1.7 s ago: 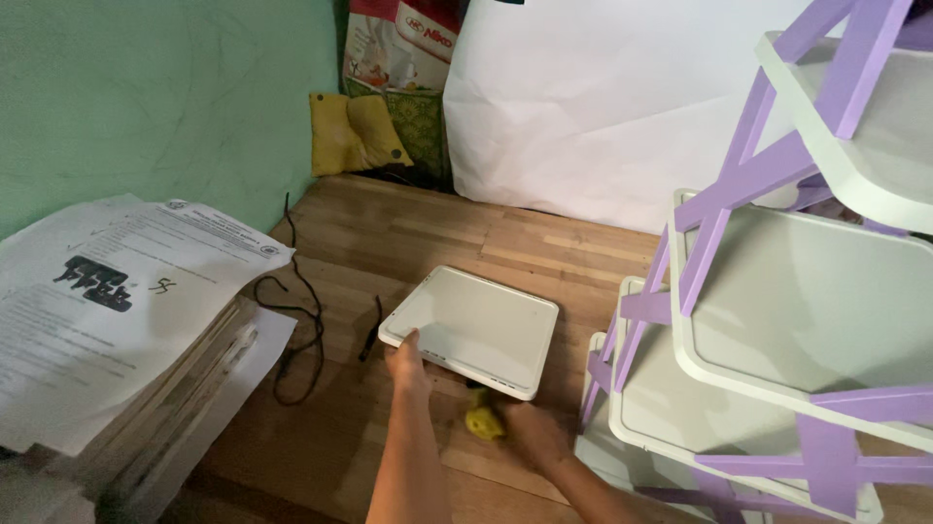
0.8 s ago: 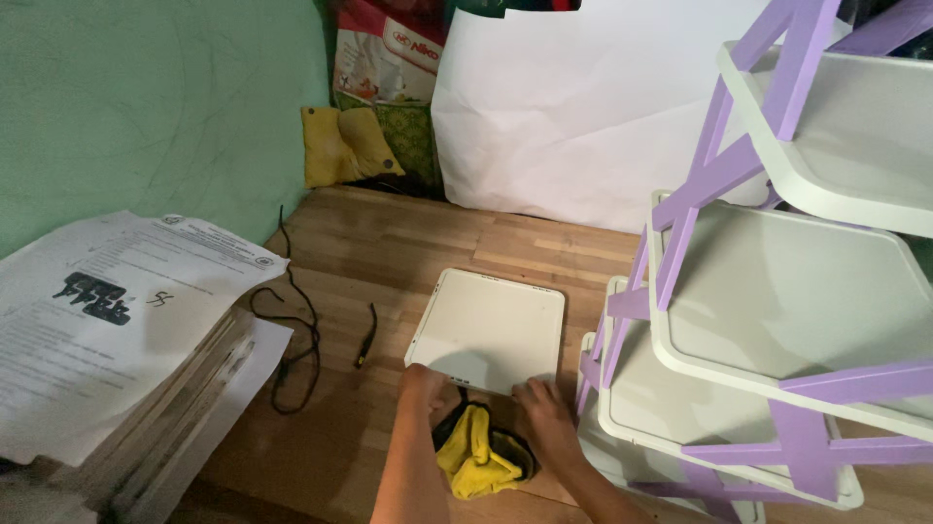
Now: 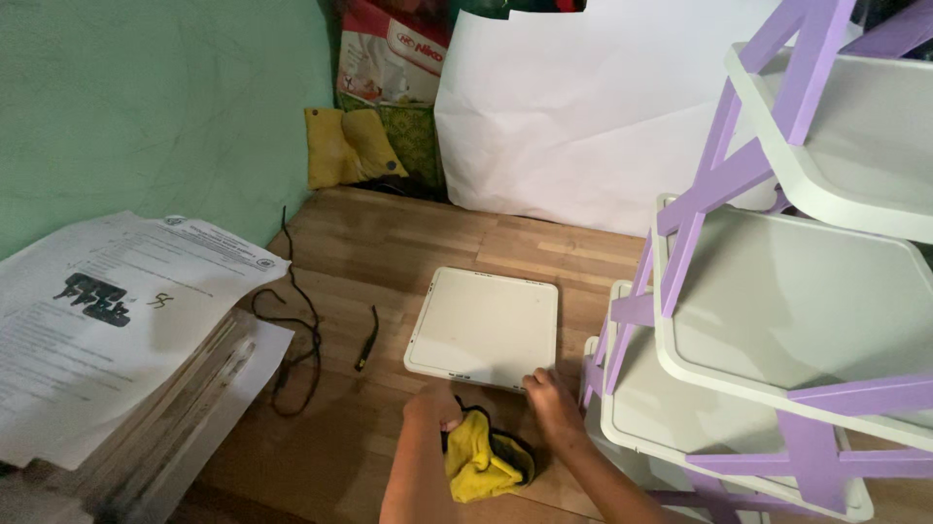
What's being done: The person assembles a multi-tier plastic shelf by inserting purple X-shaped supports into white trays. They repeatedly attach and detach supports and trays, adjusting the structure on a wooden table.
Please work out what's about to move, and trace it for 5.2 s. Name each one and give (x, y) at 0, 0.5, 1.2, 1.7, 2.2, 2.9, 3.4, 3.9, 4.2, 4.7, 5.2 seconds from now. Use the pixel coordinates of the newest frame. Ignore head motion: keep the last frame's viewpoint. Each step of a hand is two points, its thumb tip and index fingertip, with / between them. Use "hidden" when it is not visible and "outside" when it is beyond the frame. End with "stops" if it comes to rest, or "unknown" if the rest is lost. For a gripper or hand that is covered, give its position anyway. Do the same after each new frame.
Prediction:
white plastic tray: (485, 327) (484, 325) (467, 332) stops
white and purple tiered shelf: (783, 323) (783, 323) (783, 323) (783, 323) (806, 313) outside outside stops
purple X-shaped support: (809, 22) (809, 22) (809, 22) (809, 22) outside outside outside stops
purple X-shaped support: (892, 32) (892, 32) (892, 32) (892, 32) outside outside hidden hidden hidden hidden hidden
left hand: (440, 426)/(438, 410) (451, 398)/(445, 386) (508, 299)/(505, 295) (887, 66)/(818, 9) outside outside outside outside outside outside outside
right hand: (534, 392)/(528, 386) (529, 408)/(520, 387) (529, 356)/(545, 307) outside outside outside outside outside outside outside outside

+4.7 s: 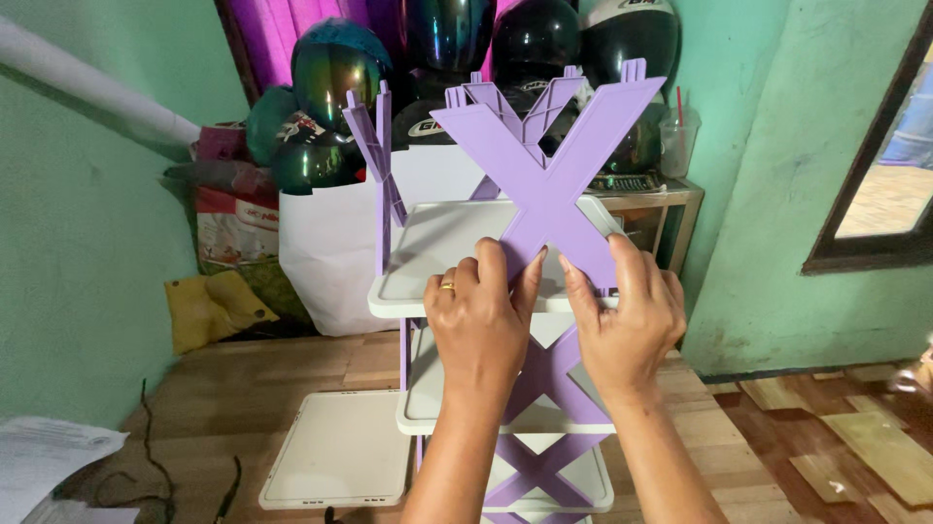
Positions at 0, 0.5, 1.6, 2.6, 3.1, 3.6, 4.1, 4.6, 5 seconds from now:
purple X-shaped support: (547, 199) (543, 202) (567, 200) (563, 196) (560, 197) (562, 198) (571, 198) (567, 194) (564, 191)
left hand: (538, 254)/(491, 256) (525, 275)/(483, 260) (499, 273)/(493, 272) (493, 266)/(494, 273) (500, 262)/(496, 268) (490, 276)/(486, 278) (481, 279)/(489, 281) stops
right hand: (567, 262)/(610, 238) (559, 258)/(601, 232) (520, 273)/(518, 283) (519, 269)/(521, 285) (519, 269)/(521, 281) (510, 268)/(514, 279) (513, 265)/(519, 283) (512, 262)/(514, 271) (512, 260)/(514, 272)

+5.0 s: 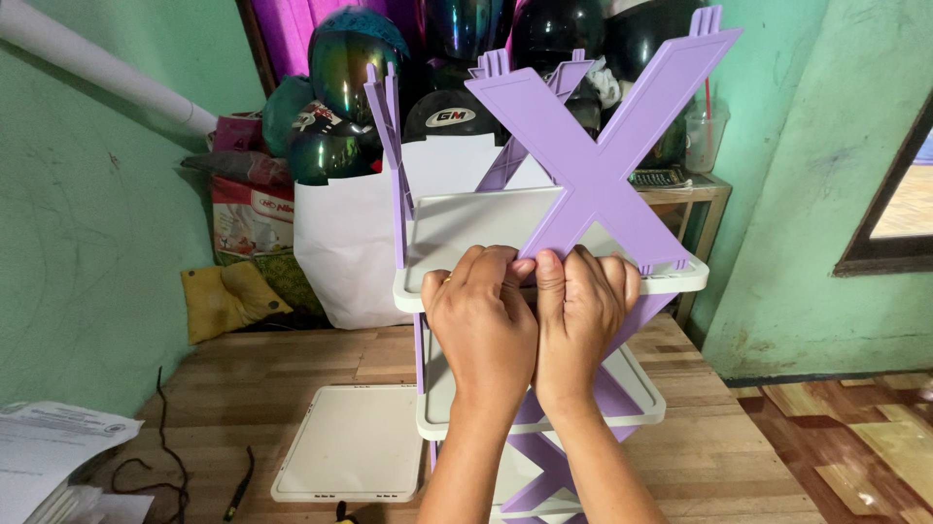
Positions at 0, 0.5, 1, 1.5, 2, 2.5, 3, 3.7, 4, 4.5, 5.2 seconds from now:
purple X-shaped support: (596, 179) (594, 179) (598, 179) (597, 179) (612, 153) (641, 155) (858, 311) (684, 481) (684, 478) (667, 474) (667, 474)
left hand: (507, 265)/(518, 265) (519, 253)/(520, 266) (516, 263)/(512, 272) (504, 266)/(515, 266) (517, 243)/(523, 251) (525, 249)/(539, 250) (737, 403)/(729, 362) outside/(646, 516) (647, 521)/(641, 509) outside (440, 256)/(440, 242)
right hand: (542, 250)/(542, 263) (543, 249)/(544, 275) (538, 255)/(544, 268) (536, 254)/(544, 266) (549, 251)/(535, 267) (590, 248)/(568, 245) (775, 387)/(751, 382) outside/(734, 516) outside/(732, 521) (728, 494)/(732, 464) (550, 278)/(568, 263)

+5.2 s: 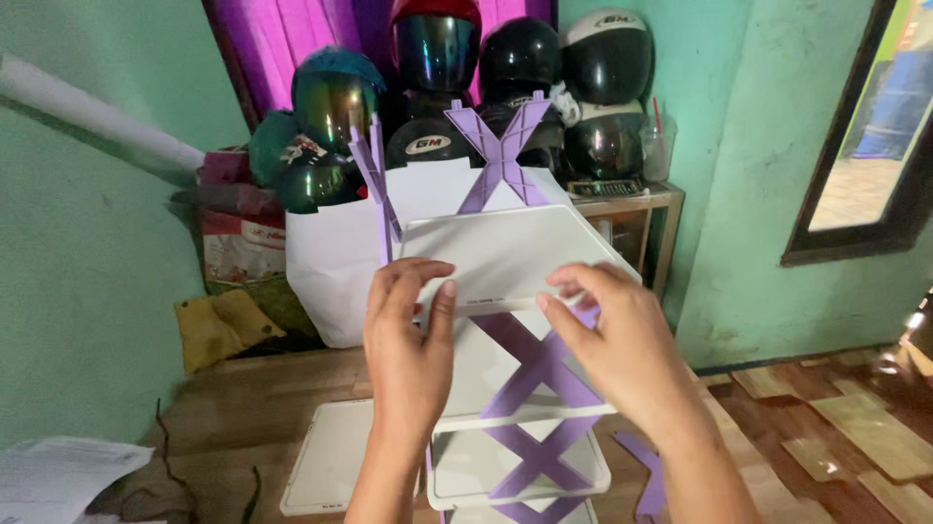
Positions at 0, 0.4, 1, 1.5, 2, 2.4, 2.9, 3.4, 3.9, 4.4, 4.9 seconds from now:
purple X-shaped support: (379, 192) (385, 197) (405, 209) (480, 219) (472, 213) (509, 212) (507, 219) (523, 220) (526, 218) (520, 221) (514, 221)
purple X-shaped support: (500, 156) (505, 160) (463, 157) (433, 174) (422, 177) (397, 184) (395, 193) stops
left hand: (454, 287)/(452, 275) (347, 269)/(377, 254) (428, 274)/(427, 281) (529, 310)/(500, 295) (428, 274)/(414, 263) (471, 282)/(444, 281) (490, 280)/(454, 271) (500, 279)/(457, 270) (503, 276)/(457, 269) (512, 275)/(465, 262) (506, 268)/(464, 265)
right hand: (540, 299)/(553, 286) (514, 317)/(537, 317) (544, 290)/(581, 252) (616, 255)/(604, 246) (544, 299)/(549, 274) (566, 281)/(576, 259) (527, 277)/(558, 253) (532, 274)/(567, 248) (533, 270)/(569, 248) (569, 274)/(583, 268) (571, 271)/(583, 268)

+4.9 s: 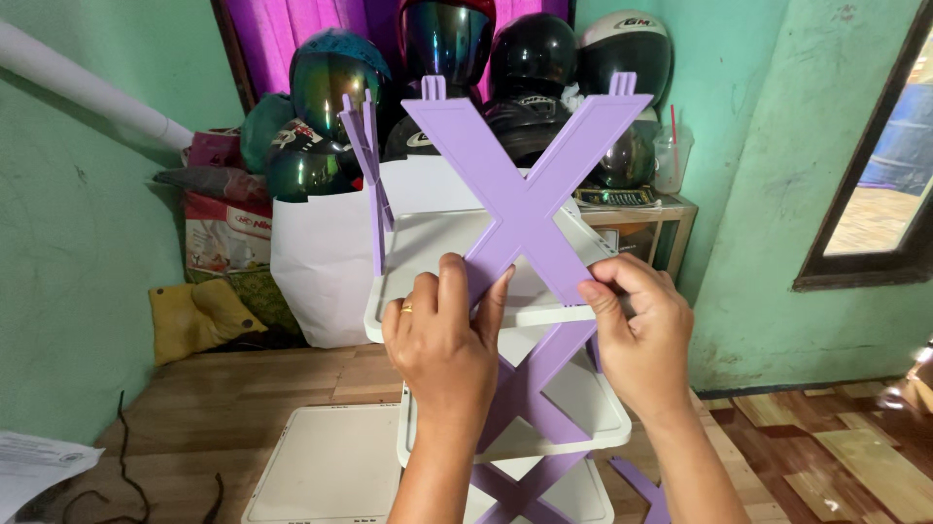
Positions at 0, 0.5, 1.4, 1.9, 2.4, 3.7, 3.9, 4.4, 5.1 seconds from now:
purple X-shaped support: (525, 214) (519, 206) (780, 334) (657, 461) (645, 487) (647, 513) stops
purple X-shaped support: (372, 175) (372, 175) (372, 175) (372, 175) (372, 175) (372, 175) (372, 175) (372, 175) (374, 195)
left hand: (507, 272)/(457, 266) (510, 276)/(462, 256) (726, 407)/(706, 371) (655, 508)/(630, 488) outside/(620, 509) (686, 440)/(679, 403) (594, 355)/(585, 329) (404, 291)/(400, 285) (558, 367)/(502, 307)
right hand: (582, 280)/(597, 277) (608, 260)/(598, 268) (772, 399)/(752, 386) (684, 518)/(697, 499) outside/(679, 523) (640, 343)/(669, 333) (646, 300)/(678, 272) (468, 401)/(497, 314) (570, 349)/(566, 280)

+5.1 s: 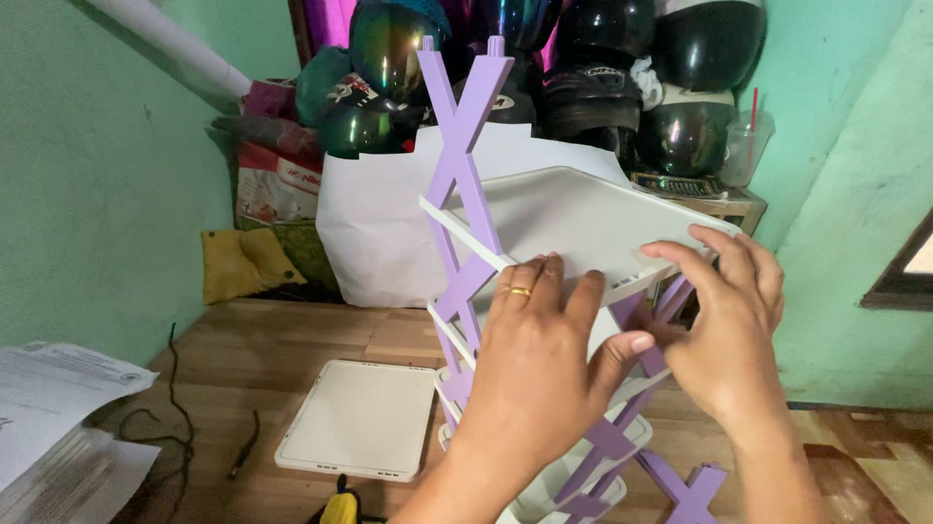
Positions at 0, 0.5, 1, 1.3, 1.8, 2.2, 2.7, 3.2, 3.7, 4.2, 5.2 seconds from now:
white and purple tiered shelf: (561, 357) (541, 350) (544, 339) (572, 331) (578, 344) (568, 360) stops
purple X-shaped support: (456, 150) (470, 152) (473, 158) (563, 158) (579, 175) (575, 178) (572, 185) (593, 182) (590, 181) (584, 179) (554, 166)
left hand: (648, 339)/(590, 273) (572, 269)/(548, 213) (473, 260)/(423, 202) (518, 261)/(484, 213) (547, 255)/(506, 222) (546, 252)/(507, 220) (539, 257)/(498, 227) (544, 251)/(499, 223) (542, 245)/(495, 217) (538, 245)/(491, 219) (518, 254)/(473, 224)
right hand: (642, 326)/(650, 255) (662, 309)/(701, 236) (617, 302)/(633, 263) (716, 274)/(703, 243) (592, 263)/(644, 248) (591, 259)/(642, 245) (583, 259)/(625, 243) (582, 254)/(633, 243) (577, 252)/(630, 235) (573, 245)/(622, 231) (631, 237)/(623, 253)

